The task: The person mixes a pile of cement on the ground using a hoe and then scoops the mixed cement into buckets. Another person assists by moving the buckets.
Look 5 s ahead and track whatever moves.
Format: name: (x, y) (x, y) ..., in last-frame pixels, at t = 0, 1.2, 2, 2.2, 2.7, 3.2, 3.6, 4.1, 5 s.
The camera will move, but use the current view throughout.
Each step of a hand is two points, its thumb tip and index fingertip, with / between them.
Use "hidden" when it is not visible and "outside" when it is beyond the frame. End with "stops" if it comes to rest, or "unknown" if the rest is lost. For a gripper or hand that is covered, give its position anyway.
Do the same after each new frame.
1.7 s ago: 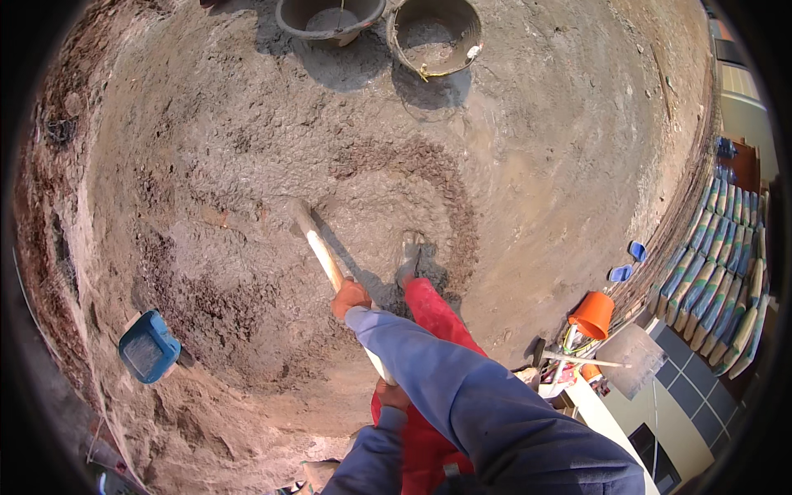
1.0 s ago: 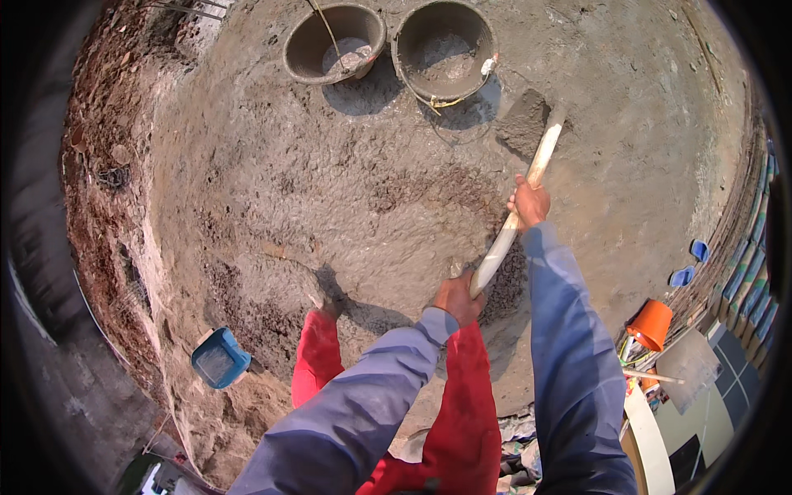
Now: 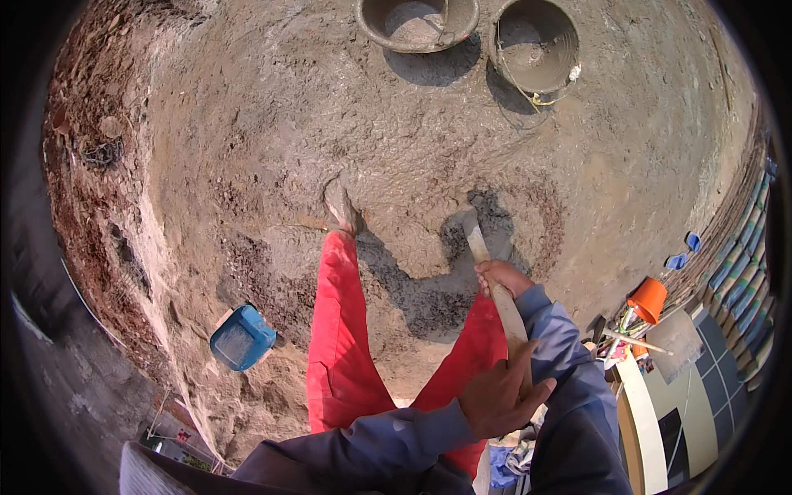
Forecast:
hoe with wooden handle: (484, 260) (633, 212) (492, 235) (476, 250) (563, 173) (466, 259) (543, 217) (436, 256) (586, 159)
left hand: (547, 385)/(527, 346) (499, 265)/(504, 251) (430, 323)/(426, 314) (411, 352)/(408, 346) (491, 221)/(494, 216) (402, 351)/(399, 345) (445, 322)/(444, 312) (434, 374)/(427, 368) (469, 329)/(472, 301)
right hand: (475, 267)/(478, 272) (604, 200)/(608, 208) (471, 245)/(469, 250) (446, 279)/(448, 282) (546, 175)/(545, 176) (440, 281)/(443, 281) (522, 215)/(521, 220) (423, 264)/(430, 269) (557, 161)/(565, 165)

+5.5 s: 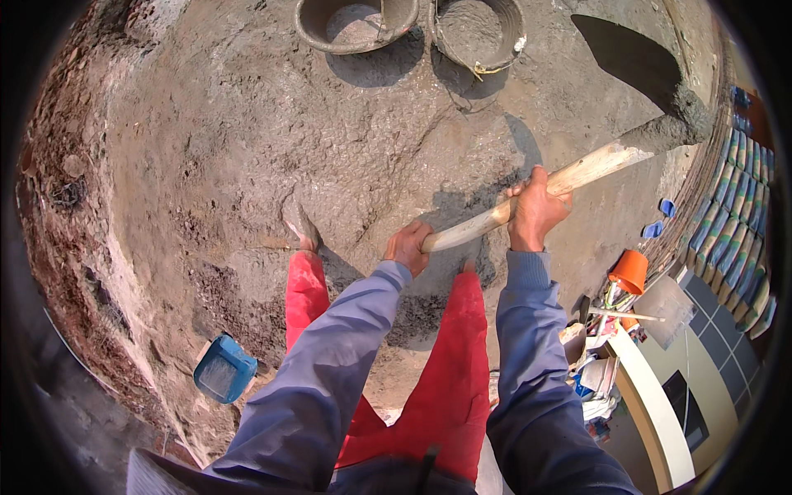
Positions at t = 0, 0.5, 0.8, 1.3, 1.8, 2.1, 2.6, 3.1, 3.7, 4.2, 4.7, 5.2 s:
hoe with wooden handle: (573, 177) (453, 241) (422, 272) (401, 249) (367, 59) (481, 102) (454, 203) (417, 139) (392, 270) (381, 284) (379, 69) (321, 96)
left hand: (427, 245)/(432, 237) (422, 363)/(418, 354) (428, 392)/(414, 379) outside/(441, 405) (350, 244)/(340, 236) (372, 254)/(372, 241) (403, 328)/(396, 322) (398, 272)/(394, 263) (423, 382)/(414, 376) (414, 474)/(399, 384) (375, 277)/(364, 265) (357, 244)/(347, 235)
right hand: (536, 166)/(541, 170) (441, 254)/(450, 255) (412, 279)/(417, 284) (419, 227)/(425, 229) (341, 91)/(358, 86) (394, 135)/(407, 138) (427, 225)/(433, 224) (401, 157)/(413, 158) (388, 282)/(395, 286) (391, 263)/(396, 264) (344, 117)/(361, 108) (293, 139)/(306, 138)

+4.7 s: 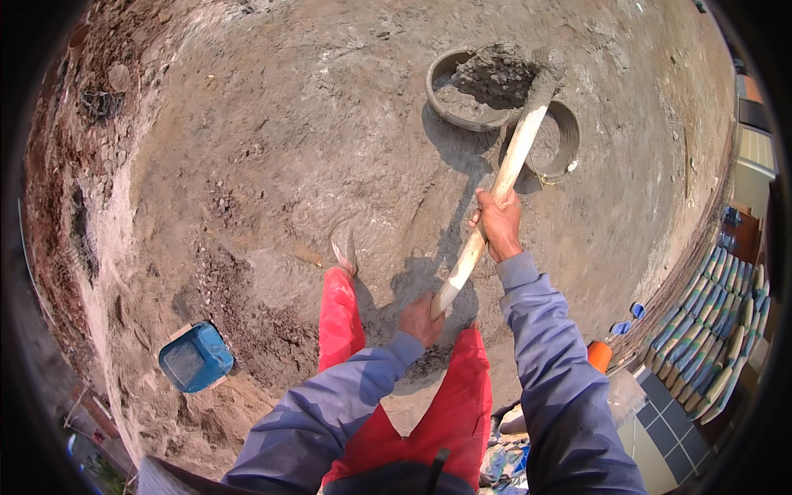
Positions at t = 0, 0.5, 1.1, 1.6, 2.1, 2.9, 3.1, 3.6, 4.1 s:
hoe with wooden handle: (510, 170) (438, 159) (404, 253) (440, 349) (512, 243) (514, 297) (472, 322) (553, 333) (506, 338)
left hand: (445, 313)/(436, 302) (414, 284)/(407, 275) (438, 369)/(431, 369) (469, 417)/(454, 404) (486, 428)/(474, 390) (361, 314)/(369, 304) (359, 377)/(363, 367) (490, 342)/(495, 333) (458, 387)/(460, 372)
right hand: (480, 192)/(490, 190) (412, 184)/(420, 187) (396, 275)/(404, 270) (425, 344)/(427, 350) (494, 251)/(499, 252) (461, 280)/(468, 285) (454, 320)/(455, 326) (547, 323)/(541, 324) (494, 329)/(488, 330)

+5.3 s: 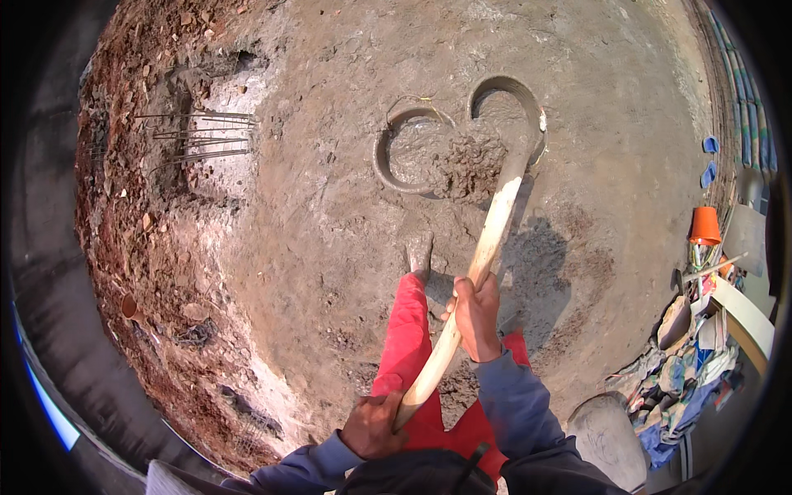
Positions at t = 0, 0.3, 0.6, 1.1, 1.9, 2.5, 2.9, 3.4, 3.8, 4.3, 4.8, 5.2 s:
hoe with wooden handle: (489, 245) (426, 241) (536, 314) (632, 243) (547, 321) (557, 264) (562, 212) (567, 306) (545, 316) (583, 212) (554, 303) (546, 351)
left hand: (405, 424)/(407, 392) (361, 322)/(360, 318) (399, 322)/(399, 319) (571, 290)/(573, 281) (572, 389)/(557, 358) (502, 414)/(492, 384) (453, 293)/(453, 282) (585, 332)/(571, 323) (555, 324)/(549, 325) (573, 216)/(567, 217) (555, 332)/(546, 327) (556, 377)/(550, 371)
right hand: (459, 277)/(467, 275) (388, 265)/(396, 262) (485, 305)/(491, 306) (624, 234)/(622, 238) (526, 315)/(529, 318) (541, 261)/(545, 266) (511, 234)/(515, 238) (562, 356)/(571, 355) (543, 403)/(550, 403) (577, 265)/(576, 264) (552, 384)/(558, 379) (529, 425)/(535, 425)

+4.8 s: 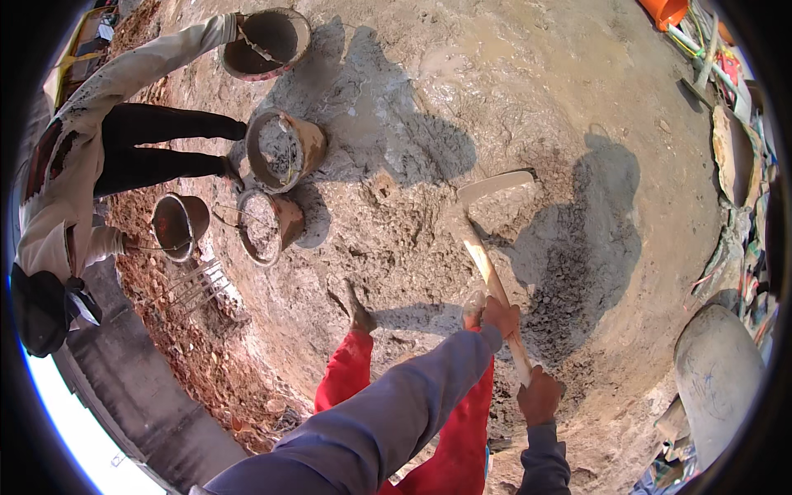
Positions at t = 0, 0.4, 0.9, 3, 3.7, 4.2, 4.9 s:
hoe with wooden handle: (488, 272) (520, 337) (399, 186) (446, 382) (373, 239) (364, 273) (472, 407)
left hand: (520, 306)/(505, 305) (534, 375)/(523, 369) (421, 194)/(422, 201) (462, 384)/(458, 384) (393, 247)/(390, 248) (371, 256)/(371, 263) (483, 427)/(471, 421)
right hand: (530, 386)/(539, 377) (526, 444)/(533, 444) (451, 277)/(457, 270) (463, 459)/(466, 464) (429, 330)/(434, 323) (395, 349)/(399, 346) (483, 480)/(485, 481)

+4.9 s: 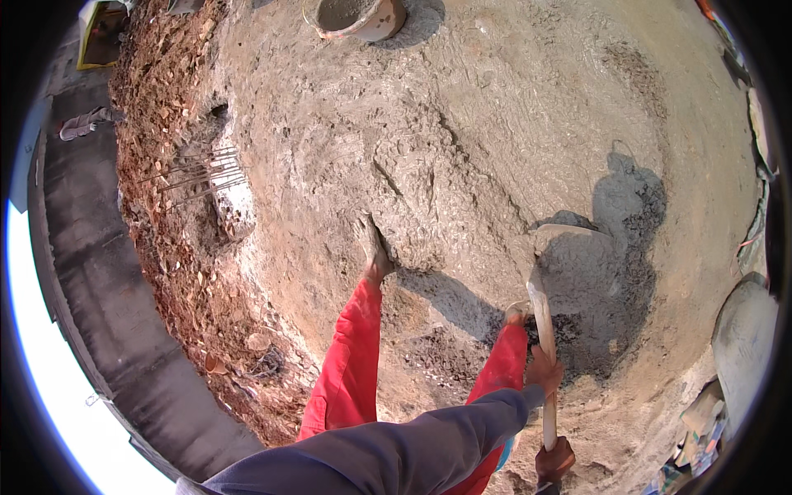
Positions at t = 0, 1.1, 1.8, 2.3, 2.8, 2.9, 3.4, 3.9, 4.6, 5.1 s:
hoe with wooden handle: (544, 332) (475, 281) (336, 177) (433, 268) (541, 307) (555, 299) (631, 277) (657, 247) (665, 225) (664, 239)
small cement-coated bucket with yellow handle: (355, 16) (355, 16) (355, 16) (355, 16) (355, 16) (355, 16) (355, 16) (360, 13) (380, 111) (389, 81)
left hand: (559, 360)/(542, 353) (491, 294)/(470, 293) (353, 176)/(351, 180) (452, 276)/(454, 284) (566, 380)/(549, 365) (573, 377)/(558, 362) (526, 216)/(512, 211) (330, 30)/(354, 44) (358, 148)/(380, 168) outside
right hand: (548, 446)/(554, 447) (506, 402)/(515, 394) (404, 250)/(405, 246) (485, 362)/(491, 363) (524, 435)/(529, 431) (525, 427)/(532, 422) (571, 395)/(581, 397) (644, 372)/(656, 380) (665, 346)/(681, 347) (668, 357)/(690, 349)

